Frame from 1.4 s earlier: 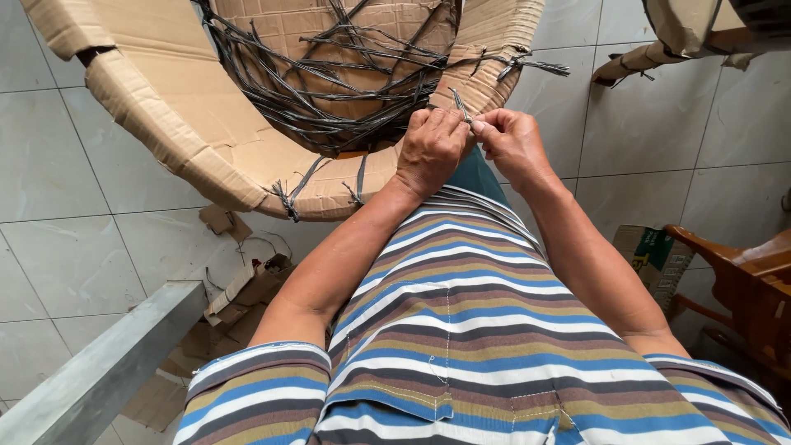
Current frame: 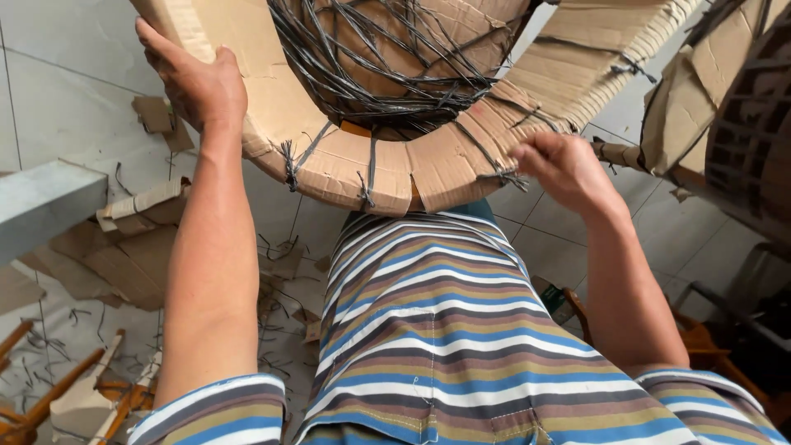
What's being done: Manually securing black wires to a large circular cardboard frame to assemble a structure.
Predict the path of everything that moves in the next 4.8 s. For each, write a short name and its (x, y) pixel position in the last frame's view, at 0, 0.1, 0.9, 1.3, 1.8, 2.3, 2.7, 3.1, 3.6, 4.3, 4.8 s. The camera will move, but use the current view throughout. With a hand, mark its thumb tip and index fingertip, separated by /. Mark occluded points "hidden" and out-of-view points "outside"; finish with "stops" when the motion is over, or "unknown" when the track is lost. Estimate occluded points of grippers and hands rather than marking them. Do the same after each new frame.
cardboard-wrapped round chair frame: (395, 99) (393, 93) (364, 84) (382, 49) (412, 85) (412, 85) (412, 85) (412, 85) (412, 85) (412, 85) (393, 101)
length of black wire: hidden hidden (437, 42) (415, 12) (414, 173) (483, 180) (468, 182) (430, 182) (476, 214) (466, 209) (519, 264)
left hand: (216, 51)/(135, 23) (217, 53)/(133, 26) (216, 56)/(127, 17) (227, 32)/(134, 0) (314, 23)/(348, 66) (381, 41)/(395, 106) (300, 33)/(334, 81) (173, 44)/(221, 71) (352, 115)/(361, 108) (435, 161)/(439, 153) (456, 178)/(447, 168)
right hand: (515, 149)/(522, 172) (491, 88)/(495, 102) (431, 52)/(435, 48) (432, 50)/(436, 45) (456, 213)/(454, 211) (590, 250)/(581, 271) (574, 254)/(577, 280) (568, 253)/(571, 276) (551, 273)/(553, 278) (512, 249)/(496, 240) (531, 287)/(522, 278)

